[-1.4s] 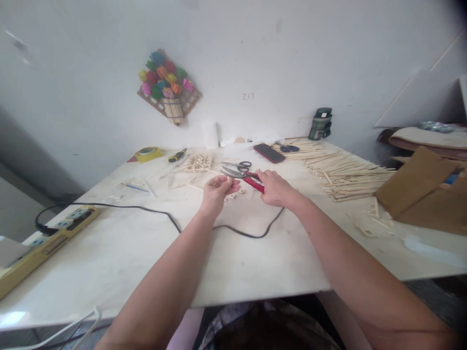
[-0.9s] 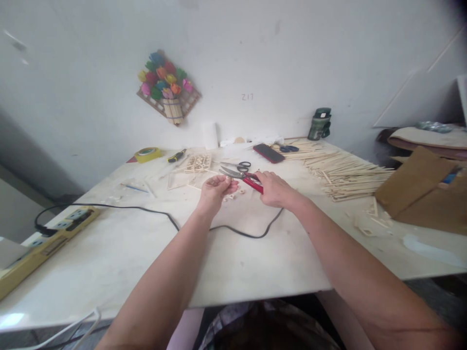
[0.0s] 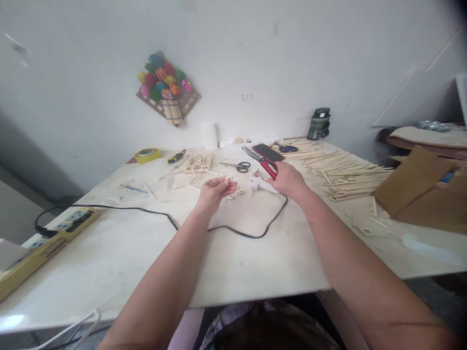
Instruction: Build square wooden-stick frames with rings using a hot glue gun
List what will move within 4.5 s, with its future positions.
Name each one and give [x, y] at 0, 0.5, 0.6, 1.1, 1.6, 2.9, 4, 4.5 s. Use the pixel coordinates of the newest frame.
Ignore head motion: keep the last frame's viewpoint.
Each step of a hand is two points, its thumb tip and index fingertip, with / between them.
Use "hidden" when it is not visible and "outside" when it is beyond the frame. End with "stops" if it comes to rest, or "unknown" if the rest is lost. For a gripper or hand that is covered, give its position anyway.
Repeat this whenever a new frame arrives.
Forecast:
red-handled pruning shears: [266, 165] [289, 178] [289, 179] [293, 184] stops
square wooden-stick frame: [203, 181] [203, 181] [203, 181] [203, 181] [203, 181] hidden [231, 171] [231, 172]
small wooden ring: [231, 180] [229, 181] [229, 180] [229, 182] [235, 179] [240, 183] [230, 174] [226, 179]
right hand: [267, 178]/[274, 168] [284, 188]/[296, 179] [284, 188]/[296, 179] [283, 188]/[293, 179] [238, 180]/[236, 183] [239, 183]/[239, 183] [230, 174]/[227, 174] [227, 177]/[226, 177]

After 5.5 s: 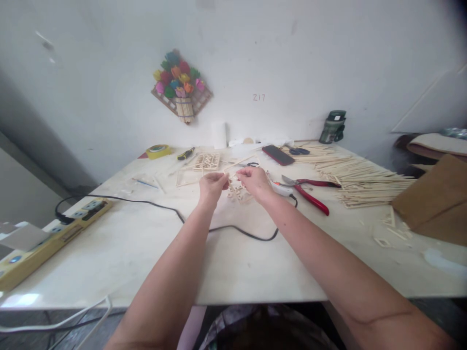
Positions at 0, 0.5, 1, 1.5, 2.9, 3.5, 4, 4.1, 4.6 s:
square wooden-stick frame: [241, 175] [241, 177] [242, 180] [242, 181] [253, 182] stops
small wooden ring: [235, 175] [235, 175] [234, 177] [234, 177] [240, 180] [241, 180] [241, 180] [241, 180] [251, 173]
left hand: [231, 173]/[228, 179] [231, 174]/[228, 179] [231, 175]/[228, 179] [232, 175]/[228, 179] [239, 179]/[235, 183] [241, 178]/[236, 183] [240, 178]/[235, 182] stops
right hand: [237, 175]/[234, 175] [237, 176]/[234, 176] [238, 177]/[233, 176] [237, 177]/[234, 178] [243, 178]/[243, 179] [244, 177]/[245, 179] [243, 177]/[244, 179] [243, 177]/[244, 179] [252, 173]/[251, 178]

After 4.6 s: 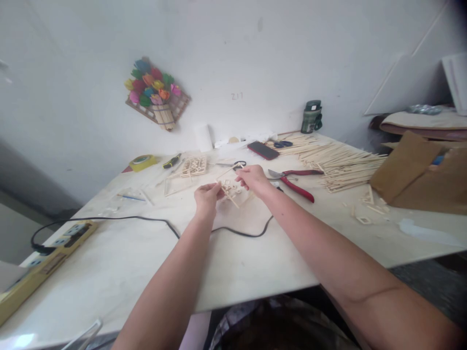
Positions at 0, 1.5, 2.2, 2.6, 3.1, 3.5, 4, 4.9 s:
square wooden-stick frame: [236, 184] [238, 201] [236, 197] stops
small wooden ring: [236, 173] hidden [243, 174] [233, 182] [227, 186] stops
right hand: [237, 172]/[236, 178] [245, 183]/[243, 182] [243, 175]/[241, 173] [235, 179]/[235, 187] [228, 183]/[228, 189] stops

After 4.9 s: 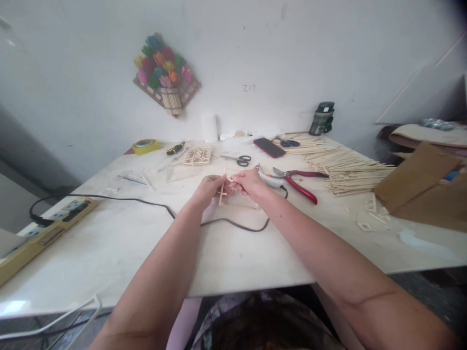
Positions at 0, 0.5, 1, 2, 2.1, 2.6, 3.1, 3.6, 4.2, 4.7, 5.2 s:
square wooden-stick frame: [239, 190] [240, 190] [239, 189] [240, 186] [240, 186] [240, 186] [240, 185] [237, 184] [234, 180] [227, 175] [213, 170]
small wooden ring: [230, 178] [230, 178] [231, 177] [231, 176] [231, 176] [231, 176] [232, 175] [239, 172] hidden hidden hidden
left hand: [228, 175]/[230, 184] [228, 175]/[231, 184] [228, 173]/[229, 184] [227, 172]/[230, 180] [227, 172]/[230, 181] [228, 172]/[230, 180] [228, 173]/[231, 181] [224, 171]/[226, 180] [219, 168]/[223, 176] [211, 164]/[215, 173] [195, 163]/[202, 171]
right hand: [233, 177]/[232, 181] [232, 178]/[233, 181] [233, 178]/[232, 181] [233, 175]/[234, 179] [233, 175]/[233, 179] [233, 175]/[233, 178] [234, 175]/[234, 179] [241, 169]/[240, 175] [233, 179]/[230, 171] [226, 186]/[230, 191] [249, 164]/[250, 176]

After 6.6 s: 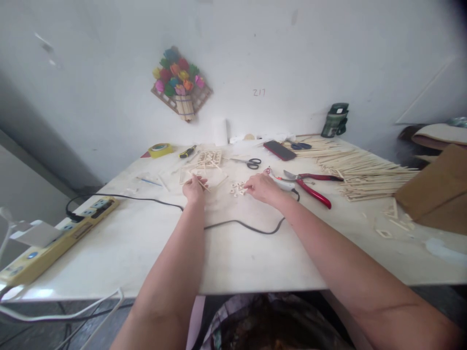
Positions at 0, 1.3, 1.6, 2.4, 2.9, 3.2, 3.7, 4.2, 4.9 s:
right hand: [248, 189]/[244, 189] [246, 193]/[242, 194] [245, 194]/[243, 193] [244, 183]/[245, 188] [244, 181]/[244, 186] [242, 185]/[239, 175] [240, 183]/[241, 178] [245, 178]/[242, 181] [246, 179]/[245, 182]

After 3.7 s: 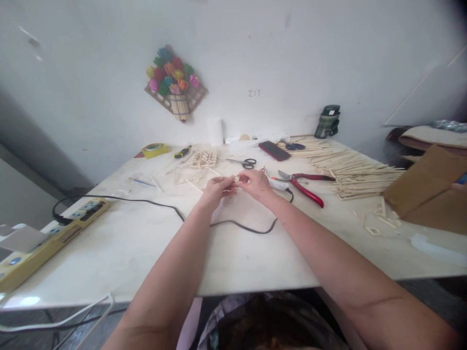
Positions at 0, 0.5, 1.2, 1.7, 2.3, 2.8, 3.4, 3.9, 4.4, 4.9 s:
red-handled pruning shears: [301, 181] [301, 181] [301, 181] [300, 182] [298, 176] [302, 148] [241, 166] [246, 165] [251, 163] [255, 166]
left hand: [234, 177]/[235, 183] [235, 179]/[234, 183] [237, 182]/[236, 185] [238, 182]/[238, 184] [236, 181]/[236, 184] [233, 176]/[233, 179] [224, 168]/[223, 175] [223, 168]/[222, 174] [232, 170]/[230, 175] [231, 173]/[230, 173]
right hand: [235, 183]/[236, 178] [240, 178]/[237, 181] [241, 179]/[240, 182] [295, 177]/[295, 176] [302, 183]/[302, 181] [296, 156]/[298, 156] [249, 173]/[244, 174] [240, 185]/[238, 180] [240, 189]/[231, 176] [255, 188]/[251, 182]

